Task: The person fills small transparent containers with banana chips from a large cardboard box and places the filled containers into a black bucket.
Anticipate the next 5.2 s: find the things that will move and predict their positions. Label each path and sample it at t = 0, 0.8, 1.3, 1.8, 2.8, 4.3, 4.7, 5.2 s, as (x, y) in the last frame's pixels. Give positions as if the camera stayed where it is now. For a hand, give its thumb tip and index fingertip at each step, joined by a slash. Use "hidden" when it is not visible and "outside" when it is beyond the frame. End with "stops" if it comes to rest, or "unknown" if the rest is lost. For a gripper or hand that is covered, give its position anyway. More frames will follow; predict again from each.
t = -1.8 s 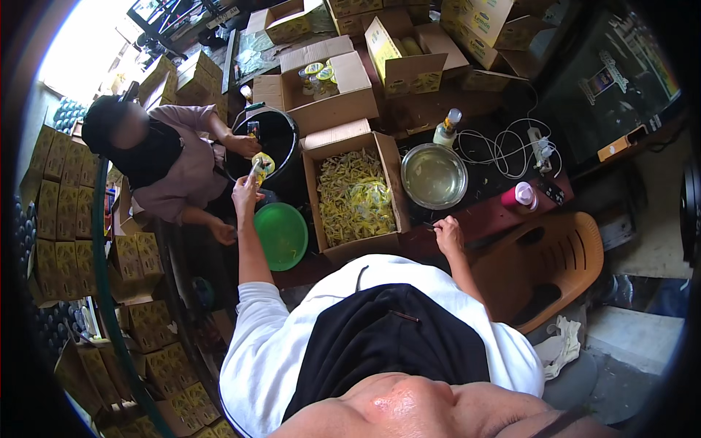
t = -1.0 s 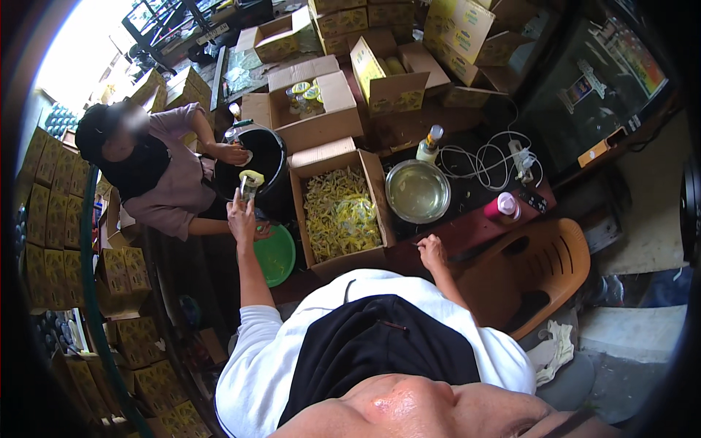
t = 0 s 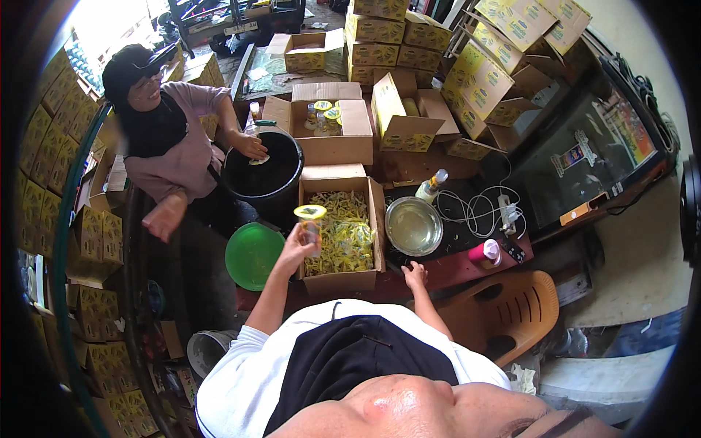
clear plastic cup with yellow rim: (310, 224) (366, 264) (362, 266) (360, 258) (354, 260) (356, 229) (365, 231) (351, 231)
left hand: (317, 246)/(313, 228) (377, 282)/(373, 255) (378, 283)/(372, 271) (376, 272)/(370, 251) (371, 268)/(378, 258) (363, 237)/(353, 223) (378, 241)/(372, 234) (365, 239)/(359, 225)
right hand: (407, 268)/(411, 263) (370, 258)/(365, 246) (365, 259)/(366, 252) (360, 249)/(361, 243) (363, 243)/(363, 237) (357, 235)/(361, 235) (364, 232)/(370, 232) (380, 196)/(376, 199)

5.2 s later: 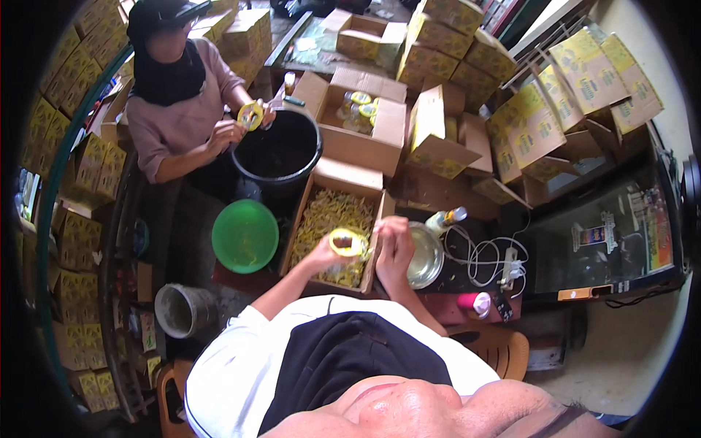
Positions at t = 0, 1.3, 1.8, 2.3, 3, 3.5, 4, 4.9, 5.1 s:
clear plastic cup with yellow rim: (345, 245) (360, 259) (365, 252) (334, 253) (340, 262) (341, 262) (351, 258) (337, 254) (334, 261)
left hand: (357, 259)/(356, 241) (364, 279)/(364, 255) (368, 262)/(364, 244) (343, 270)/(332, 241) (349, 282)/(344, 254) (350, 279)/(348, 263) (356, 270)/(351, 252) (347, 271)/(341, 249) (345, 278)/(341, 260)
right hand: (386, 228)/(381, 229) (370, 236)/(375, 242) (383, 221)/(380, 233) (425, 224)/(425, 220) (347, 255)/(350, 248) (347, 251)/(352, 250) (355, 244)/(360, 247) (356, 246)/(357, 242) (340, 258)/(344, 246)

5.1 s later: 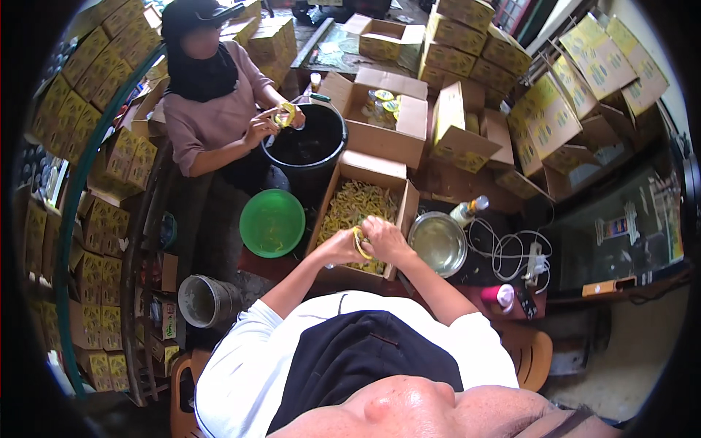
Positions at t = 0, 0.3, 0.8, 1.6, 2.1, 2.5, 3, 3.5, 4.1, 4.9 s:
clear plastic cup with yellow rim: (357, 244) (361, 257) (365, 258) (358, 250) (371, 244) (372, 244) (356, 251) (360, 248) (356, 237) (341, 243)
left hand: (368, 261)/(364, 244) (368, 273)/(364, 259) (373, 275)/(371, 256) (368, 268)/(365, 256) (375, 260)/(372, 243) (372, 256)/(368, 237) (357, 265)/(354, 252) (368, 257)/(365, 240) (367, 251)/(360, 228) (353, 255)/(346, 235)
right hand: (363, 242)/(367, 230) (366, 250)/(369, 240) (381, 245)/(382, 243) (366, 239)/(372, 241) (377, 227)/(382, 235) (377, 223)/(381, 231) (364, 240)/(372, 246) (375, 230)/(376, 235) (380, 246)/(392, 220) (425, 242)/(430, 231)

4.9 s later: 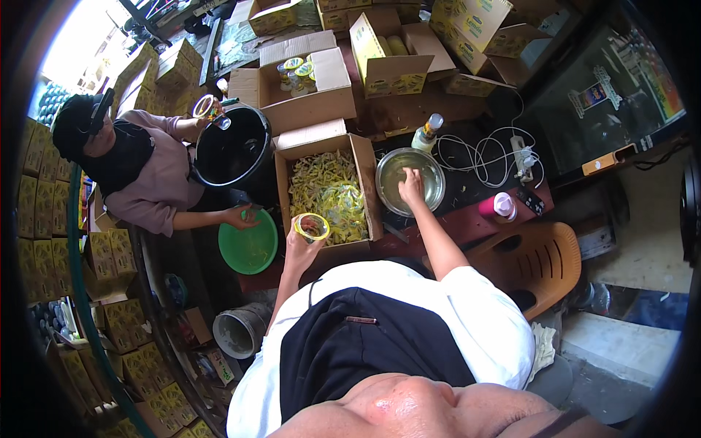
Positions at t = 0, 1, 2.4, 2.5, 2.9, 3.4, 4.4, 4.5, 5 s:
clear plastic cup with yellow rim: (310, 229) (324, 232) (323, 204) (322, 203) (327, 206) (329, 203) (301, 202) stops
small knife: (396, 233) (402, 235) (348, 208) (342, 210) (340, 216) (332, 205) (325, 208) (324, 210) hidden
left hand: (327, 235)/(312, 219) (344, 241)/(325, 223) (331, 218)/(316, 193) (329, 217)/(315, 192) (334, 221)/(320, 201) (333, 221)/(322, 198) (318, 212)/(316, 206) (319, 212)/(317, 206) (325, 213)/(324, 208)
right hand: (400, 184)/(400, 170) (411, 235)/(416, 230) (367, 212)/(362, 206) (362, 211)/(357, 205) (361, 210)/(357, 207) (349, 204)/(348, 199) (346, 210)/(341, 204) stops

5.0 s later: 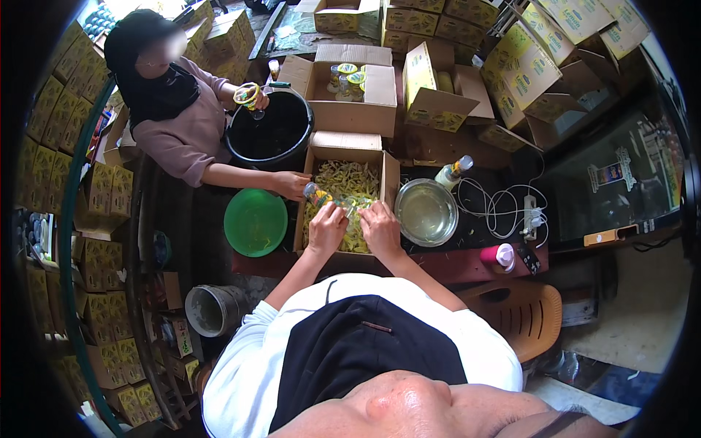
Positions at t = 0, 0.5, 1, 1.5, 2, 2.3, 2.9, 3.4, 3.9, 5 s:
clear plastic cup with yellow rim: (325, 199) (325, 206) (335, 208) (347, 217) (340, 207) (333, 205) (345, 211) (341, 203) (350, 214) (350, 210)
right hand: (362, 219)/(361, 213) (366, 222)/(366, 217) (367, 217)/(367, 214) (365, 216)/(367, 211) (371, 216)/(371, 210) (370, 222)/(368, 216) (375, 212)/(376, 207) (371, 216)/(369, 212) (365, 213)/(368, 210) (366, 214)/(369, 208)

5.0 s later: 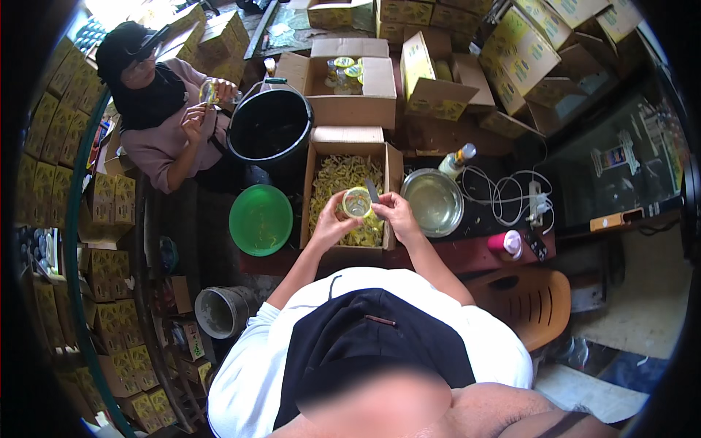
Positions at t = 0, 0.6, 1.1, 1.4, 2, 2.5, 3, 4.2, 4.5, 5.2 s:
clear plastic cup with yellow rim: (356, 204) (341, 196) (340, 195) (345, 199) (336, 222) (347, 213) (345, 209) (342, 208) (401, 213) (536, 264)
small knife: (373, 195) (369, 197) (363, 204) (363, 206) (359, 212) (368, 212) (376, 206) (384, 210) (387, 211) (395, 214)
left hand: (357, 216)/(349, 195) (352, 209)/(335, 189) (345, 206)/(333, 183) (350, 214)/(337, 194) (349, 222)/(350, 211) (356, 223)/(351, 205) (356, 221)/(350, 204) (359, 208)/(345, 198) (420, 237)/(400, 184) (530, 296)/(535, 207)
right hand: (371, 207)/(375, 200) (378, 205)/(376, 197) (375, 211)/(369, 206) (378, 212)/(369, 206) (378, 216)/(368, 210) (383, 216)/(376, 211) (383, 212)/(379, 209) (388, 220)/(390, 215) (391, 219)/(394, 214) (397, 224)/(400, 218)

